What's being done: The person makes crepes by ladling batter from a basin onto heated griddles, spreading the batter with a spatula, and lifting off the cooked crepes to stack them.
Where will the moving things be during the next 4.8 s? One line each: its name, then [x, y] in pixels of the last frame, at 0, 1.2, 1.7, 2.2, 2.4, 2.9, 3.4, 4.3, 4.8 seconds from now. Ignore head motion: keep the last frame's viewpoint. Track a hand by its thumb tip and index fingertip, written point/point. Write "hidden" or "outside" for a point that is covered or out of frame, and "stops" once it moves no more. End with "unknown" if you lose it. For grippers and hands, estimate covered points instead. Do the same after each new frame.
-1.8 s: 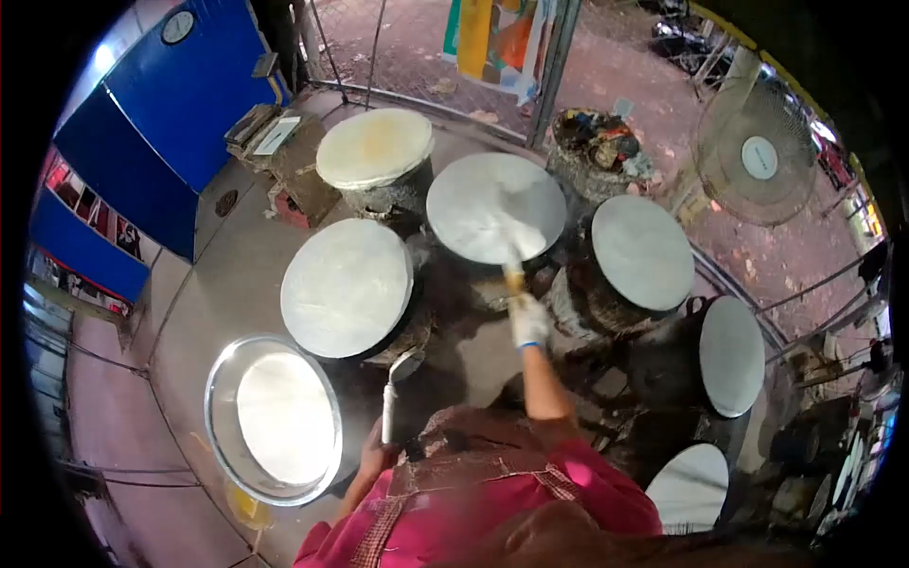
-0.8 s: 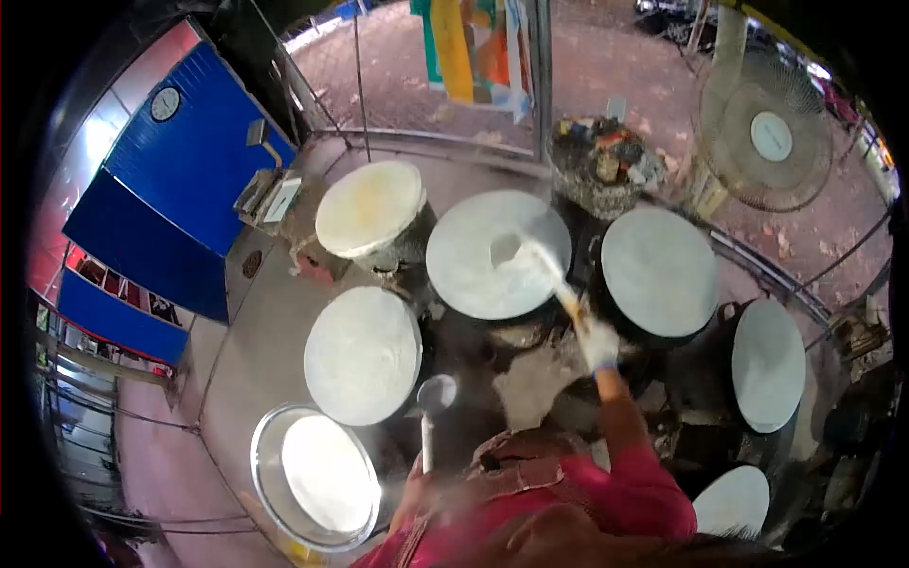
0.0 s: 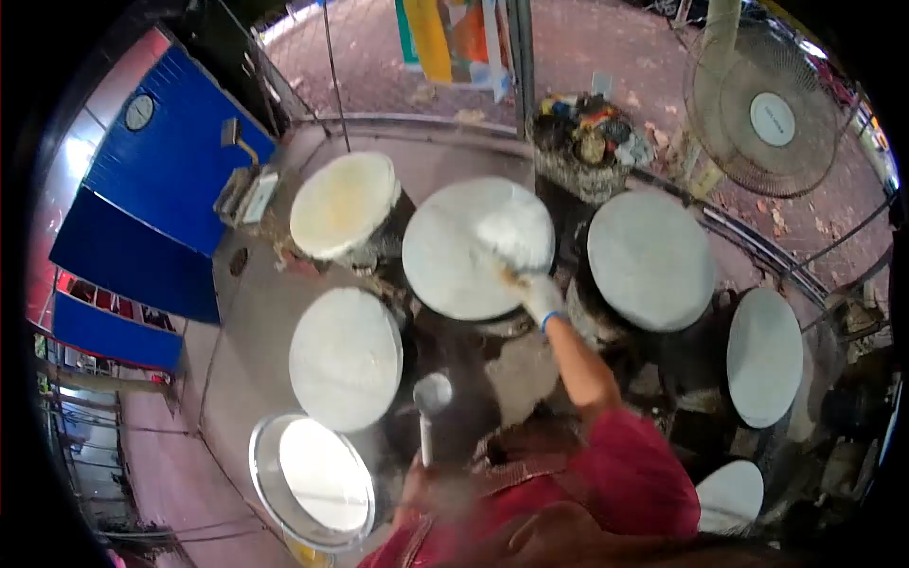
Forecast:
metal ladle with white handle: [426, 419] [411, 315] [415, 366] [494, 435] [551, 484] [630, 536] [603, 487] [641, 519] [643, 530]
long wooden spatula: [504, 266] [556, 254] [472, 330] [609, 429] outside outside [651, 533] hidden outside
thin round crepe: [729, 498] [729, 498] [729, 498] [729, 498] [729, 498] [729, 498] [709, 514] outside outside
left hand: [429, 467]/[427, 451] [427, 331]/[418, 340] [415, 381]/[412, 400] [469, 444]/[470, 458] [534, 481]/[544, 498] [617, 529]/[616, 542] [587, 489]/[584, 498] [627, 520]/[634, 530] [626, 535]/[635, 542]
right hand: [522, 281]/[529, 278] [576, 309]/[583, 302] [523, 388]/[529, 382] [591, 499]/[597, 495] outside outside outside outside outside

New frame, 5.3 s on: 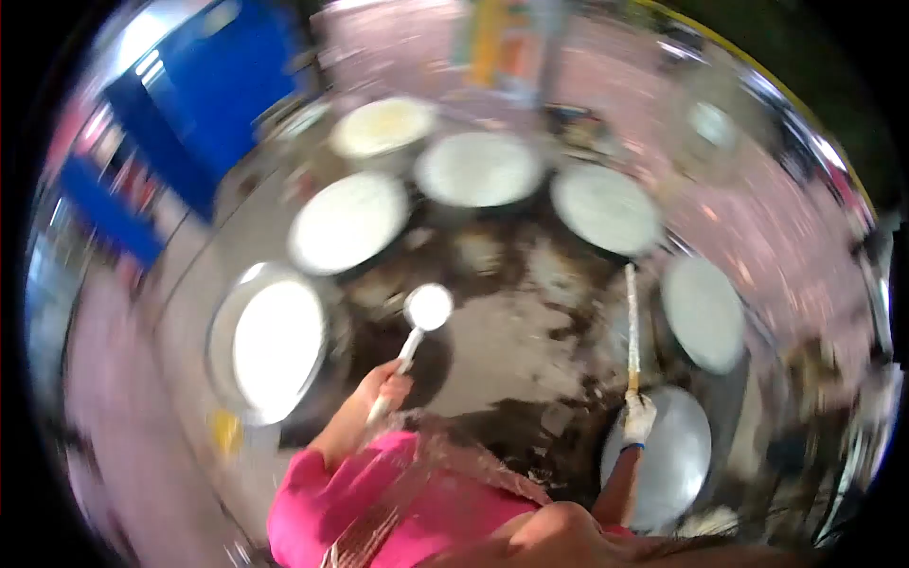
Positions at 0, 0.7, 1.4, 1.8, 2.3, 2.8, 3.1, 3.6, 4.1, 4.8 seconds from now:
metal ladle with white handle: [411, 344] [278, 399] [115, 279] [241, 250] [590, 416] [686, 446] [732, 420] [624, 356] [614, 354] [579, 348]
long wooden spatula: [632, 331] [284, 354] [184, 244] [319, 283] [569, 506] [648, 516] [658, 507] [676, 478] [672, 458] [673, 463]
left hand: [397, 359]/[405, 372] [277, 394]/[280, 399] [124, 306]/[127, 294] [234, 284]/[234, 287] [572, 408]/[552, 409] [661, 443]/[685, 437] [698, 424]/[725, 411] [589, 351]/[606, 349] [578, 354]/[602, 344] [545, 365]/[561, 348]
right hand: [630, 395]/[629, 396] [303, 351]/[316, 344] [238, 296]/[244, 290] [352, 360]/[364, 359] [513, 560]/[511, 565] [588, 538]/[593, 539] [609, 517]/[606, 522] [640, 479]/[637, 482] [629, 495]/[630, 493] [644, 515]/[638, 514]

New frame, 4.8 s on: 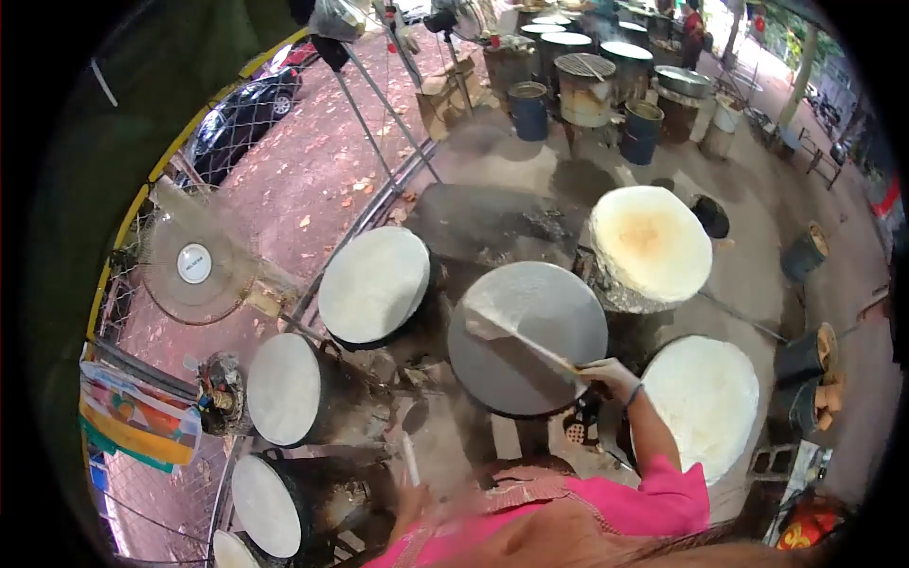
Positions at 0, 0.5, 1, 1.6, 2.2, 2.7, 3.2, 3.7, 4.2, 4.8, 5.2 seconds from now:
metal ladle with white handle: [409, 449] [402, 464] [399, 481] [391, 495] [358, 495] [350, 505] [381, 500] [420, 481] [411, 488] [382, 474] [410, 413]
long wooden spatula: [525, 341] [541, 288] [504, 304] [499, 364] [479, 412] [534, 417] [562, 382] [540, 415] [549, 358] [601, 334] [565, 374]
left hand: [427, 485]/[411, 465] [425, 493]/[411, 479] [422, 510]/[400, 495] [415, 524]/[393, 505] [369, 527]/[358, 502] [352, 524]/[357, 538] [381, 528]/[380, 539] [409, 513]/[404, 524] [408, 518]/[401, 527] [383, 493]/[375, 504] [412, 434]/[403, 443]
right hand: [585, 365]/[584, 371] [581, 330]/[582, 336] [562, 324]/[567, 329] [577, 359]/[576, 356] [509, 472]/[519, 464] [541, 471]/[549, 463] [563, 445]/[568, 441] [575, 436]/[583, 430] [560, 396]/[561, 393] [593, 395]/[594, 394] [590, 417]/[596, 413]

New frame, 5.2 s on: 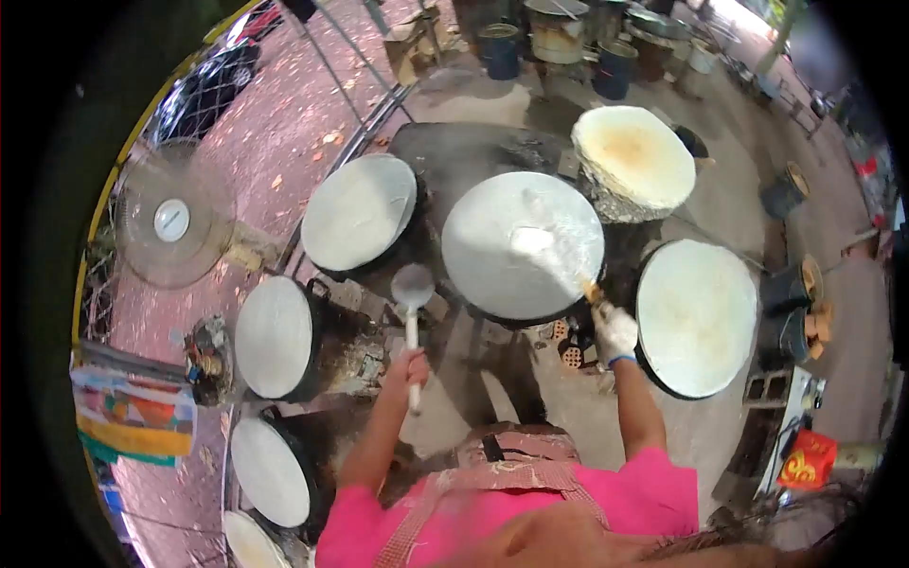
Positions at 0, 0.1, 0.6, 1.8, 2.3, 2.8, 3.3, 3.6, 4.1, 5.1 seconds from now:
metal ladle with white handle: [412, 327] [428, 303] [439, 335] [513, 446] [481, 437] [408, 398] [437, 372] [430, 405] [419, 459] outside
long wooden spatula: [568, 270] [554, 264] [521, 306] [778, 319] [777, 279] [731, 107] [602, 101] [571, 159] [469, 227] outside
thin round crepe: [696, 317] [696, 317] [696, 317] [690, 314] [700, 315] [729, 225] [646, 144] [637, 153] stops
left hand: [416, 350]/[408, 361] [437, 325]/[427, 334] [451, 357]/[452, 357] [502, 461]/[504, 477] [472, 452]/[490, 445] [408, 413]/[406, 430] [437, 390]/[437, 408] unknown
right hand: [599, 312]/[604, 310] [601, 320]/[606, 314] [565, 384]/[571, 370] [747, 372]/[745, 377] [754, 358]/[755, 362] [789, 187]/[793, 185] [673, 131]/[674, 127] [629, 175]/[630, 172] [540, 266]/[545, 255] outside

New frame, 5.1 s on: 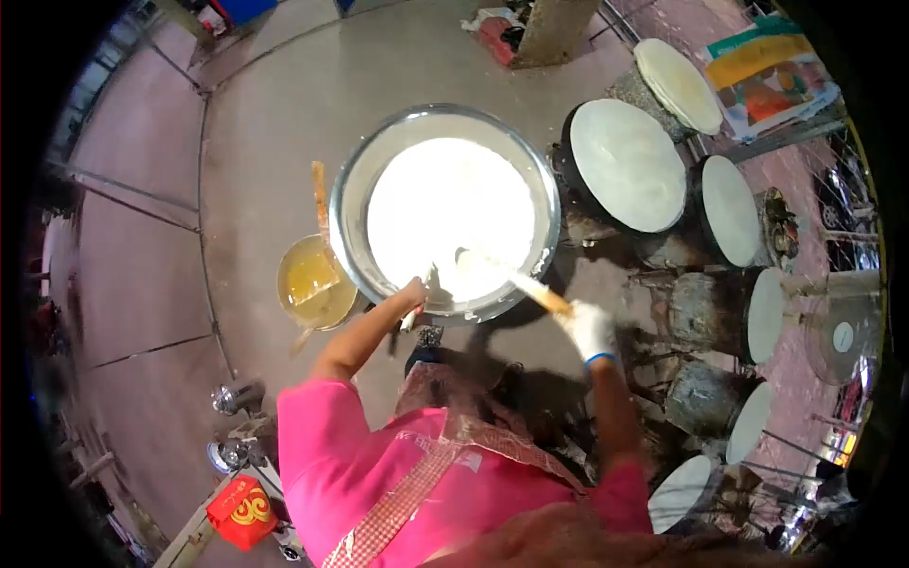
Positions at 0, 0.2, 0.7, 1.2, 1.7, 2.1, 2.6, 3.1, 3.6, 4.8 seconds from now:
metal ladle with white handle: [426, 291] [436, 301] outside [662, 255] [608, 546] outside outside [610, 521] [614, 513] [605, 471]
long wooden spatula: [517, 280] [494, 311] [669, 160] [630, 340] [519, 547] outside outside outside outside outside
left hand: [439, 285]/[437, 291] [445, 282]/[442, 290] [287, 111]/outside [604, 292]/[611, 278] [605, 537]/[601, 536] outside outside [603, 500]/[613, 508] [603, 502]/[617, 507] [578, 474]/[591, 465]
right hand: [553, 320]/[566, 321] [531, 363]/[544, 365] [656, 334]/[673, 325] [579, 436]/[580, 428] [447, 561]/[448, 561] outside outside outside outside outside

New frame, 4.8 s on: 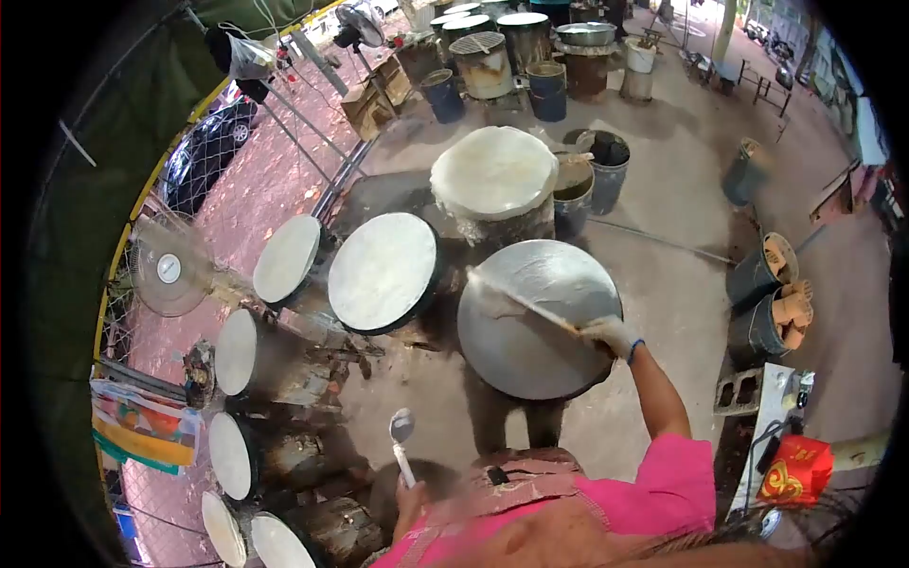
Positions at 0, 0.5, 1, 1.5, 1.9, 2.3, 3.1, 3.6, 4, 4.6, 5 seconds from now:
metal ladle with white handle: [401, 454] [401, 468] [397, 475] [378, 485] [356, 472] [351, 487] [375, 474] [410, 465] [400, 474] [375, 462] [394, 421]
long wooden spatula: [528, 304] [523, 337] [529, 347] [541, 375] [532, 392] [515, 385] [531, 393] [580, 403] [574, 357] [611, 331] [600, 343]
left hand: [421, 483]/[409, 470] [424, 493]/[409, 482] [421, 502]/[406, 491] [399, 510]/[386, 496] [367, 497]/[361, 484] [361, 509]/[356, 505] [375, 497]/[374, 507] [411, 488]/[402, 496] [404, 495]/[399, 502] [379, 477]/[372, 487] [399, 439]/[391, 449]
right hand: [588, 335]/[590, 339] [591, 352]/[594, 355] [601, 348]/[608, 350] [614, 386]/[615, 389] [547, 470]/[552, 468] [515, 460]/[524, 453] [545, 439]/[554, 433] [583, 438]/[590, 431] [575, 378]/[578, 379] [602, 397]/[606, 397] [601, 407]/[610, 404]

